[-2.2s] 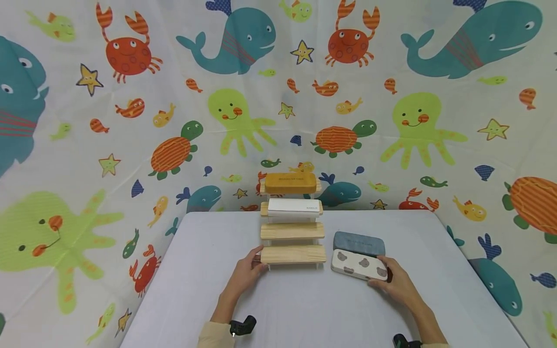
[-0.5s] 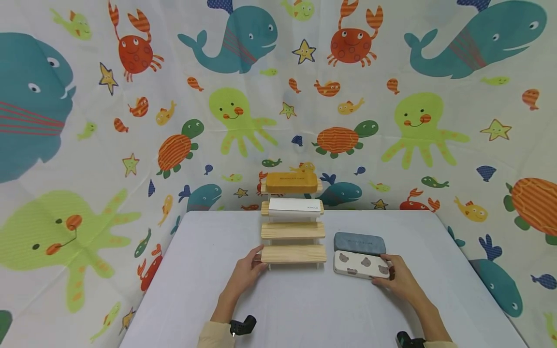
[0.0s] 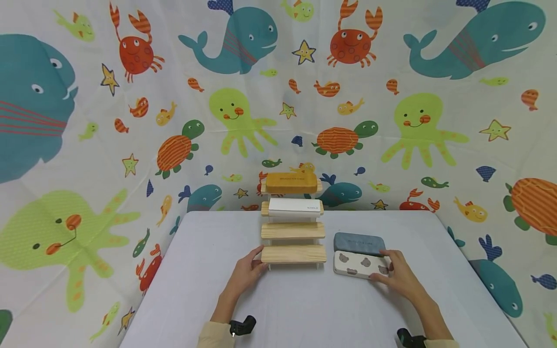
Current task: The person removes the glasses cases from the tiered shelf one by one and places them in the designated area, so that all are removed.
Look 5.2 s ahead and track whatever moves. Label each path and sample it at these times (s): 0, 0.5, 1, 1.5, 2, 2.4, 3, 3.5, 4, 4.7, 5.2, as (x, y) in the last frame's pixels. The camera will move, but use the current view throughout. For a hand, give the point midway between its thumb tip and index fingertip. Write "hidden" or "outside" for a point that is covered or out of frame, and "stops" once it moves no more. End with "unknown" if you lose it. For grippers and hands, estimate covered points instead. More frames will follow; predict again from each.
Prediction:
right hand: (371, 265) (368, 259) (357, 250) (347, 244) (338, 237) (330, 233) (326, 225) (322, 219) (319, 214) (311, 208) (306, 208)

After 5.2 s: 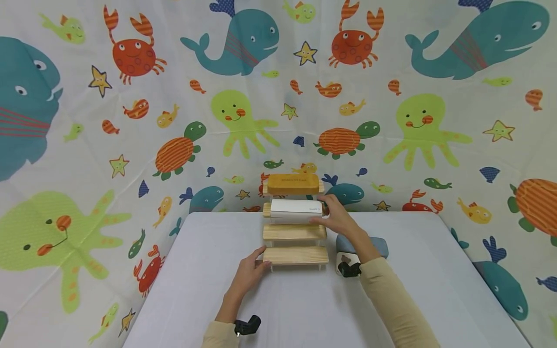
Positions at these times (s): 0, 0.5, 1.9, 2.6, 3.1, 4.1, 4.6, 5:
white rectangular glasses case: (297, 207) (297, 207) (298, 210) (301, 211) (303, 212) (315, 216) (321, 222) (326, 226)
right hand: (308, 209) (309, 211) (308, 213) (311, 214) (313, 216) (327, 219) (334, 226) (339, 231)

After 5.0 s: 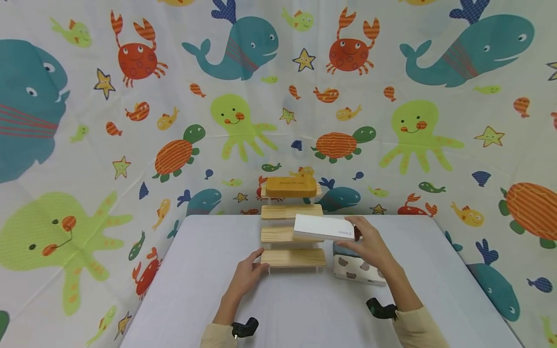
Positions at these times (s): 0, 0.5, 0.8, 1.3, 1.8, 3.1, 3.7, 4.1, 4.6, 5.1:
white rectangular glasses case: (324, 227) (331, 237) (335, 244) (343, 255) (353, 267) (361, 286) (362, 291) stops
right hand: (336, 232) (344, 243) (348, 250) (355, 261) (365, 273) (373, 291) (375, 295) stops

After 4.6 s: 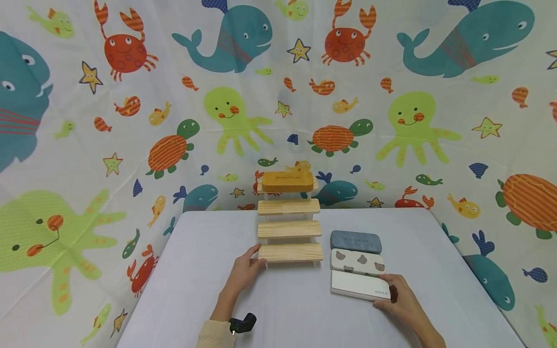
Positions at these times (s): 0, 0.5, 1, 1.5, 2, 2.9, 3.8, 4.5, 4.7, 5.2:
right hand: (373, 292) (373, 292) (373, 290) (376, 279) (375, 272) (369, 258) (355, 244) (345, 227) (342, 223) (334, 215)

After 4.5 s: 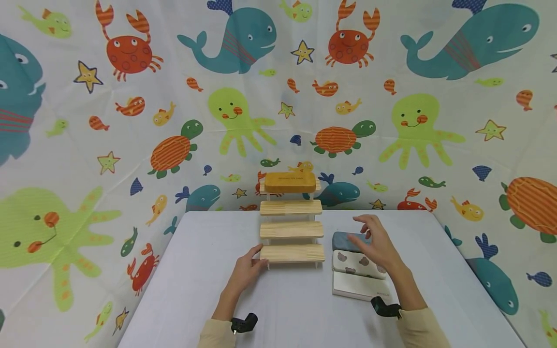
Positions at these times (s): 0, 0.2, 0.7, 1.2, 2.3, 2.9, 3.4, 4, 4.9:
right hand: (347, 228) (344, 224) (336, 216) (329, 208) (316, 192) (309, 184) (307, 182) (303, 183) (299, 182)

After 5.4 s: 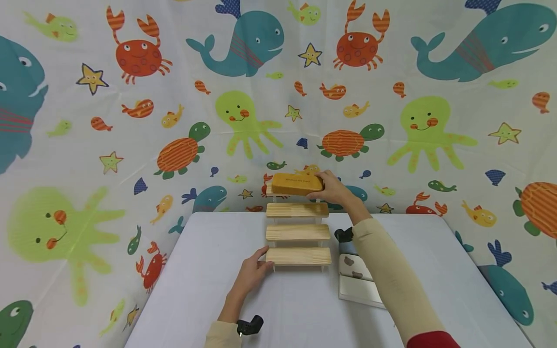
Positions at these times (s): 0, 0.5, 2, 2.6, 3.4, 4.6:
mustard yellow glasses case: (298, 183) (299, 183) (317, 183) (320, 191) (324, 207) (334, 243)
left hand: (267, 256) (267, 257) (263, 247) (263, 245) (257, 249) (257, 250)
right hand: (307, 185) (308, 186) (325, 190) (328, 199) (334, 215) (345, 251)

